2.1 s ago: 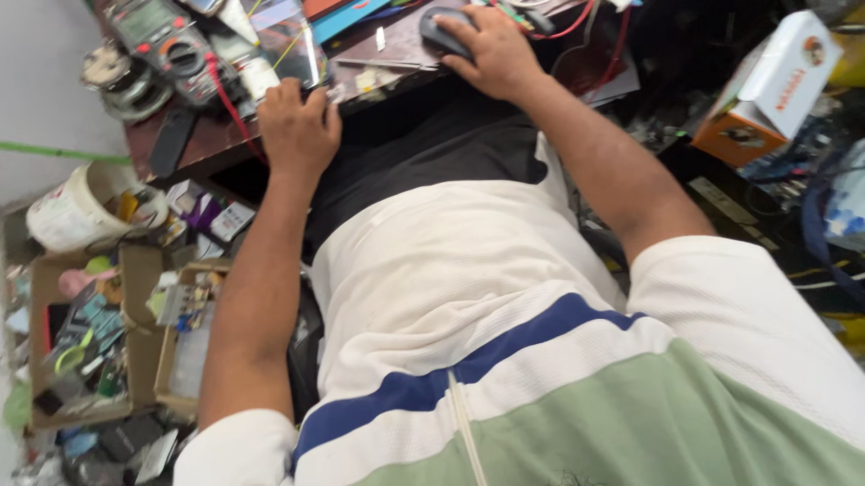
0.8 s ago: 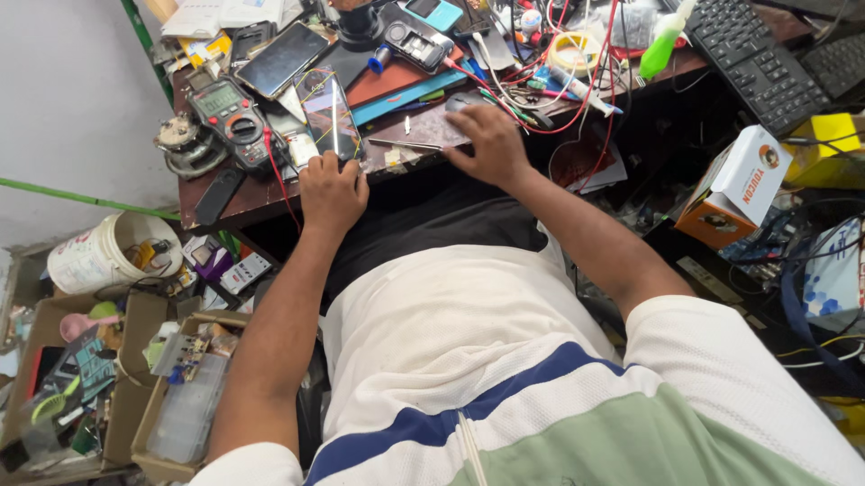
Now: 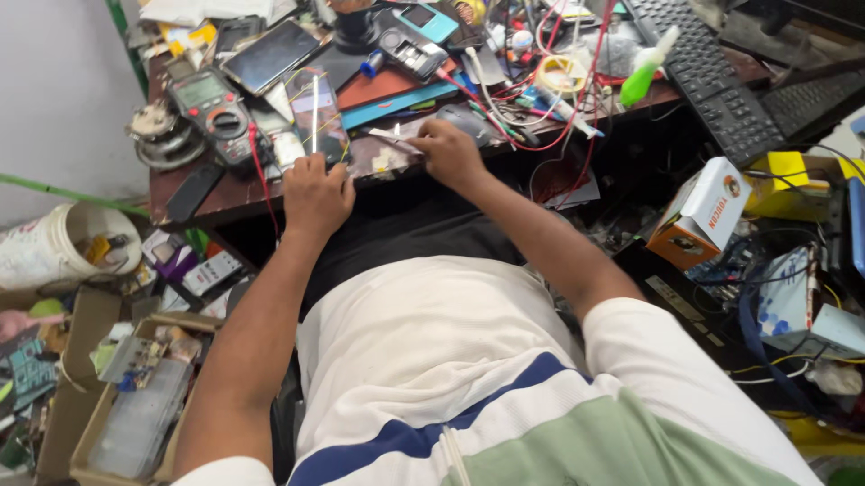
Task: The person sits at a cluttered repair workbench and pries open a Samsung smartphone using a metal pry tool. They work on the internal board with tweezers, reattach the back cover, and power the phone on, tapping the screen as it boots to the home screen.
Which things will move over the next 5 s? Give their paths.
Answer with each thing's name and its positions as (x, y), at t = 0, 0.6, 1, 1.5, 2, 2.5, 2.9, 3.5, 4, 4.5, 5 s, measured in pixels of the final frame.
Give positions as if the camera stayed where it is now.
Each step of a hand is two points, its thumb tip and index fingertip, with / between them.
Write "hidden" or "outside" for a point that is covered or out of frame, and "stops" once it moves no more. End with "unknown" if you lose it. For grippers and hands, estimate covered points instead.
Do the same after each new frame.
left hand: (365, 161)/(353, 152) (367, 168)/(348, 159) (366, 173)/(345, 170) (365, 169)/(343, 166) (366, 170)/(345, 164) (366, 165)/(344, 158) (366, 165)/(343, 161) (365, 167)/(344, 159) (367, 166)/(345, 159) (371, 168)/(350, 164) (372, 166)/(354, 160)
right hand: (407, 141)/(382, 129) (408, 150)/(395, 115) (536, 330)/(551, 332) (502, 285)/(498, 278) (530, 318)/(517, 311) (550, 323)/(528, 310) (557, 322)/(539, 308) (552, 319)/(540, 308) (504, 254)/(498, 225) (446, 251)/(433, 200) (447, 239)/(437, 193)

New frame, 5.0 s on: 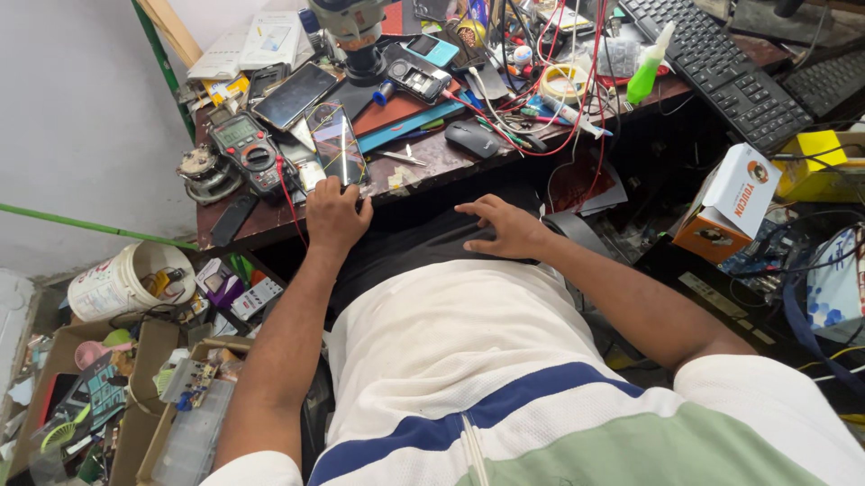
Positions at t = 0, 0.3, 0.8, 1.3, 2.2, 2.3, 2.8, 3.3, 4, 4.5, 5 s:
right hand: (458, 249)/(446, 205) (463, 266)/(450, 240) stops

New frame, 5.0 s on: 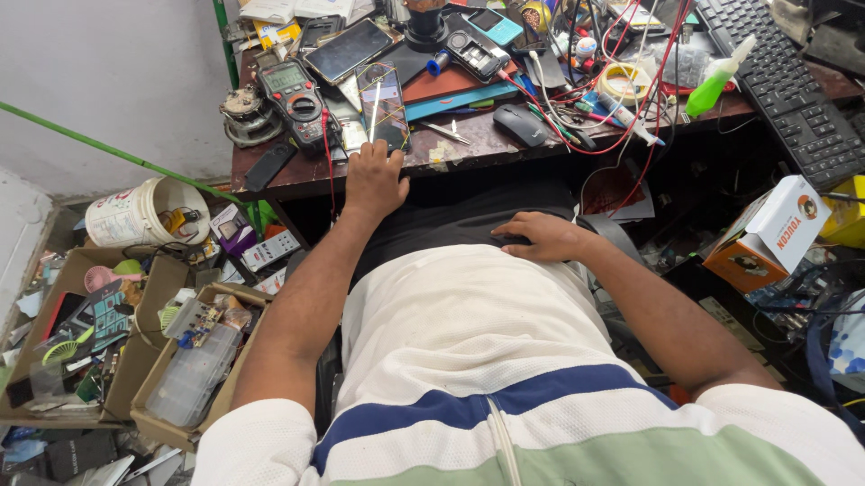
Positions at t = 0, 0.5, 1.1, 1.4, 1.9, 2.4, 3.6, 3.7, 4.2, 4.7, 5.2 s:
left hand: (417, 172)/(405, 145) (418, 170)/(406, 145) (417, 173)/(408, 144) (415, 171)/(408, 146) (416, 170)/(409, 144) (395, 158)/(406, 143) (398, 164)/(408, 143) (399, 163)/(406, 141) (403, 161)/(409, 140) (410, 148)/(413, 134) (398, 154)/(401, 160)
right hand: (493, 253)/(482, 231) (495, 252)/(484, 230) (495, 254)/(482, 231) (494, 253)/(482, 230) (493, 251)/(482, 229) (493, 253)/(482, 230) (496, 252)/(484, 228) (497, 252)/(484, 229) (498, 252)/(486, 230) (493, 252)/(480, 230) (419, 155)/(424, 155)

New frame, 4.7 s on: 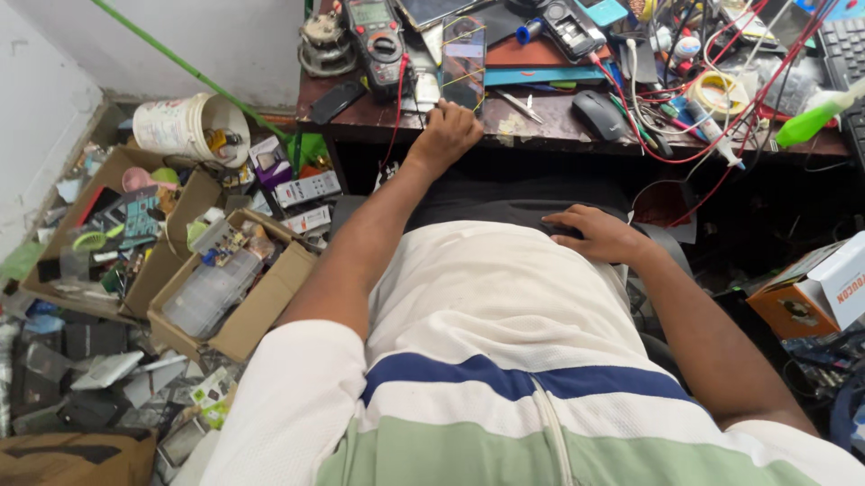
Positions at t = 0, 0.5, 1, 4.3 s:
left hand: (479, 112)/(486, 98) (462, 116)/(463, 124) (449, 168)/(450, 158) outside
right hand: (535, 239)/(525, 213) (486, 122)/(492, 123) (497, 177)/(501, 173) (500, 154)/(502, 128)

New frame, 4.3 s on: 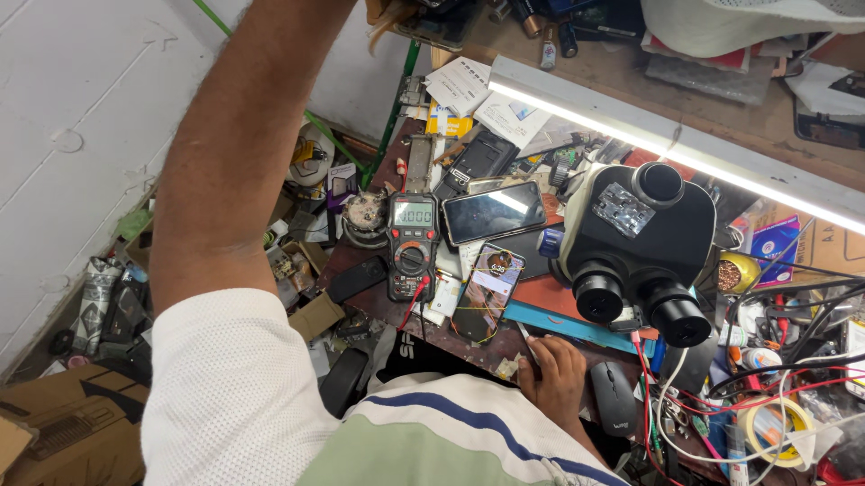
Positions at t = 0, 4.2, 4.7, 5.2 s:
white Samsung smartphone: hidden (331, 279) (511, 392) (535, 404)
small black printed box: hidden (326, 295) (544, 378) (557, 372)
left hand: (453, 58)/(448, 15) (357, 331)/(297, 277) (510, 448)/(527, 388) (545, 436)/(546, 383)
right hand: (521, 356)/(530, 337) (513, 371)/(524, 361) (545, 448)/(538, 402) (567, 436)/(548, 397)

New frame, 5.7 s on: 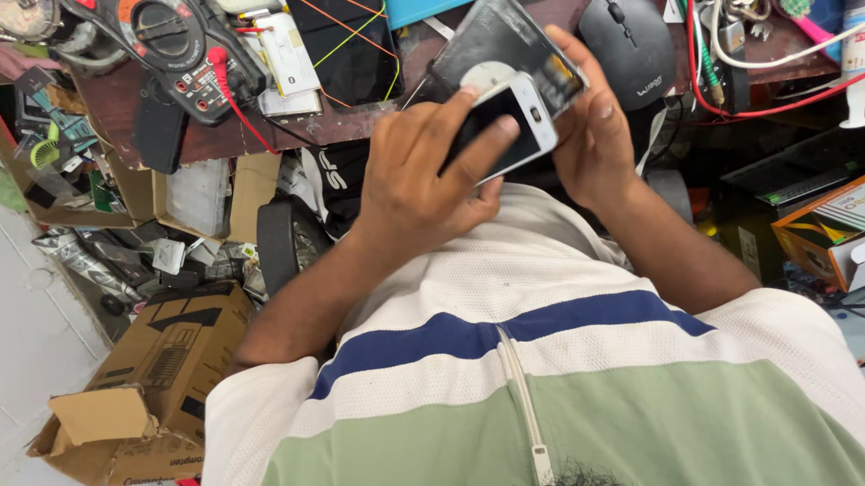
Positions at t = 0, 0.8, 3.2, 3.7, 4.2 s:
white Samsung smartphone: (489, 132) (403, 209) hidden (503, 30) hidden
small black printed box: (503, 68) (428, 168) hidden (539, 30) hidden
thin metal pry tool: (443, 30) (443, 30) (591, 120) (588, 111) (592, 124)
left hand: (485, 172)/(511, 122) (423, 213)/(425, 160) unknown
right hand: (606, 104)/(545, 44) (486, 203)/(485, 141) (538, 78)/(567, 89) (539, 70)/(570, 80) (548, 95)/(576, 89)

